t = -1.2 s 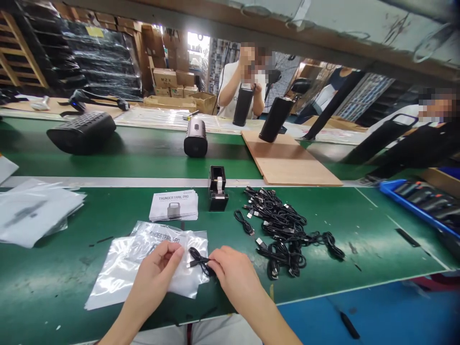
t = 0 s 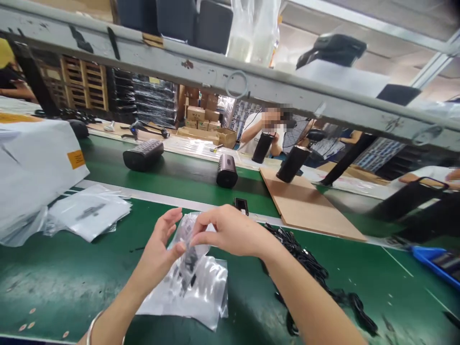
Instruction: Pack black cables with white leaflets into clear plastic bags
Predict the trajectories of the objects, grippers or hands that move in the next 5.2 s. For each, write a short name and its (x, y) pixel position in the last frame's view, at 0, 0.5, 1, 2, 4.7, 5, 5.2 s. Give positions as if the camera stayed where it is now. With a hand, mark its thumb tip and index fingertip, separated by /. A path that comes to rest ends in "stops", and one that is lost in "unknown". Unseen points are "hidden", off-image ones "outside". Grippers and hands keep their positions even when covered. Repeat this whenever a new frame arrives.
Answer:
white product leaflet: (188, 247) (202, 272) (210, 272) (209, 260) hidden hidden hidden
clear plastic bag: (188, 247) (204, 269) (210, 270) (209, 259) hidden hidden hidden
coiled black cable: (190, 259) (203, 280) (210, 280) (209, 264) hidden hidden hidden
left hand: (185, 237)/(181, 210) (205, 253)/(204, 258) (209, 252)/(211, 251) (198, 246)/(203, 250) unknown
right hand: (194, 239)/(198, 244) (215, 273)/(225, 261) (212, 249)/(209, 256) (228, 244)/(220, 244) (202, 236)/(205, 233) (208, 231)/(205, 235) (208, 232)/(205, 236)

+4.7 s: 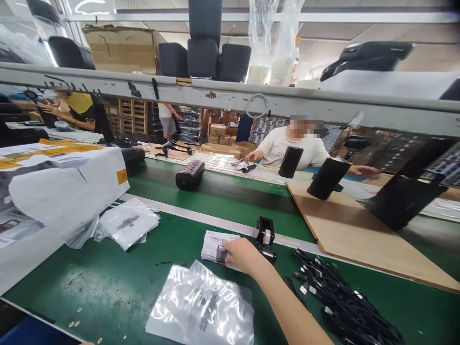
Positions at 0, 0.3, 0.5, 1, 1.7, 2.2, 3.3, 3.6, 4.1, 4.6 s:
white product leaflet: (219, 247) (220, 248) (220, 250) (224, 272) (287, 330) outside outside (237, 318) (202, 294) (206, 294)
clear plastic bag: hidden hidden hidden (218, 313) (214, 296) (213, 301) (213, 298) (216, 297) (209, 296) (217, 295)
coiled black cable: (293, 289) (293, 289) (293, 289) (293, 289) (293, 289) (293, 289) (293, 289) (293, 289) (296, 294) (240, 312)
right hand: (225, 256)/(227, 253) (231, 251)/(227, 255) (230, 253)/(227, 256) (244, 274)/(249, 248) (305, 341)/(295, 321) outside/(288, 344) outside (252, 331)/outside (301, 305)/(302, 303) (245, 318)/(238, 310)

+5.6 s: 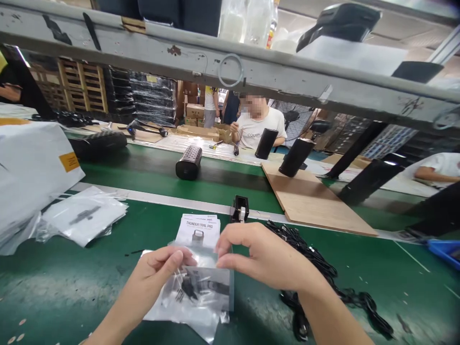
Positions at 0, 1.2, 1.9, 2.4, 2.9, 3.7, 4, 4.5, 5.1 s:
white product leaflet: (201, 283) (208, 270) (208, 266) hidden hidden hidden hidden hidden hidden
clear plastic bag: (201, 276) (208, 270) (208, 266) hidden hidden hidden hidden hidden hidden
coiled black cable: (187, 285) (198, 281) (204, 282) hidden hidden hidden hidden hidden hidden
white product leaflet: (198, 232) (198, 232) (198, 232) (198, 232) (198, 232) (249, 297) (251, 299) (243, 304) (229, 320)
clear plastic bag: hidden hidden hidden (187, 280) (187, 280) (183, 271) (182, 271) (181, 274) (186, 273)
left hand: (185, 251)/(191, 262) (202, 255)/(199, 266) (204, 256)/(200, 269) unknown
right hand: (218, 262)/(219, 266) (244, 220)/(245, 226) (224, 256)/(225, 270) (207, 256)/(206, 245) (205, 237)/(204, 242) (262, 285)/(261, 297) (263, 288)/(259, 289) (257, 296)/(254, 305) (244, 305)/(244, 321)

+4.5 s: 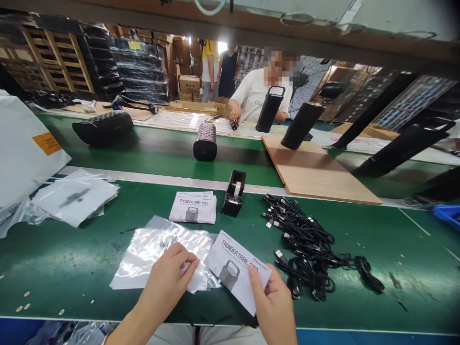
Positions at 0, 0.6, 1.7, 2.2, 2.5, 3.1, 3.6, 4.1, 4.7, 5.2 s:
white product leaflet: (236, 271) (223, 285) (174, 246) (171, 244) (172, 244) (178, 246) (146, 238) (167, 264) (189, 246) (193, 240)
clear plastic bag: (171, 249) (176, 248) (183, 249) (180, 247) (182, 248) (181, 244) (151, 236) (174, 254) (191, 245) (194, 241)
coiled black cable: hidden hidden hidden (229, 246) (214, 243) hidden hidden (168, 261) (186, 253) (191, 251)
left hand: (197, 259)/(196, 267) (199, 261)/(197, 269) (202, 258)/(198, 266) (203, 254)/(199, 263) (200, 248)/(196, 255) (188, 237)/(187, 245) (142, 226)/(151, 196) (172, 236)/(174, 234) (178, 233)/(183, 231) (187, 227)/(189, 227)
right hand: (248, 265)/(247, 272) (236, 273)/(236, 286) (279, 263)/(273, 248) (250, 242)/(246, 244) (231, 246)/(228, 248) (193, 237)/(187, 246) (149, 233)/(156, 230) (213, 238)/(212, 244) (207, 225)/(196, 228) (231, 205)/(226, 204)

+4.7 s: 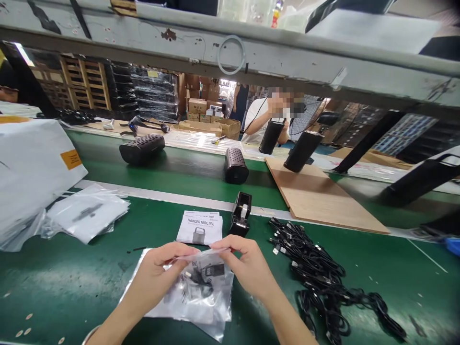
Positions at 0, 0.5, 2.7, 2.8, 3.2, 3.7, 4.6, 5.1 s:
white product leaflet: (199, 229) (199, 229) (199, 229) (199, 229) (199, 229) (201, 231) (251, 284) (248, 287)
clear plastic bag: hidden hidden (189, 282) (189, 282) (193, 282) (188, 279) (183, 270) (183, 269)
stack of clear plastic bags: (180, 292) (180, 292) (180, 292) (176, 292) (191, 290) (188, 287) stops
left hand: (191, 256)/(195, 254) (201, 250)/(200, 249) (139, 344)/(159, 311) (169, 344)/(192, 300) (172, 290)/(163, 257) (161, 275)/(151, 251) (204, 279)/(198, 278) (207, 279)/(205, 285)
right hand: (219, 250)/(209, 251) (241, 229)/(236, 228) (207, 247)/(199, 224) (209, 246)/(204, 230) (212, 228)/(211, 236) (223, 243)/(213, 235) (272, 288)/(269, 293) (271, 294)/(267, 300)

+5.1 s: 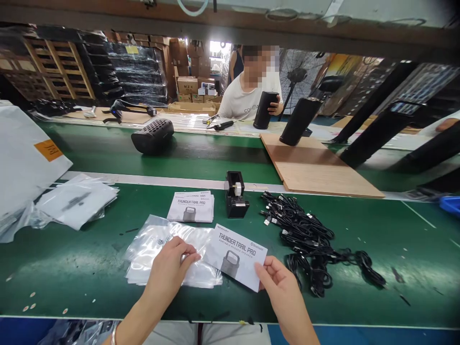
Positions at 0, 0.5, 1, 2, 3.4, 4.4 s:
white product leaflet: (235, 257) (230, 257) (219, 273) (178, 246) (183, 256) (185, 242)
clear plastic bag: (171, 246) (170, 247) (172, 246) (182, 250) (183, 250) (185, 242)
coiled black cable: hidden hidden hidden (271, 264) (170, 255) (176, 253)
left hand: (196, 253)/(195, 259) (196, 252)/(196, 262) (199, 260)/(198, 259) (204, 255)/(201, 262) (172, 227)/(180, 229) (180, 224)/(182, 233)
right hand: (254, 261)/(253, 266) (247, 261)/(248, 272) (233, 273)/(239, 287) (276, 275)/(277, 276) (203, 230)/(194, 203) (226, 205)/(222, 196)

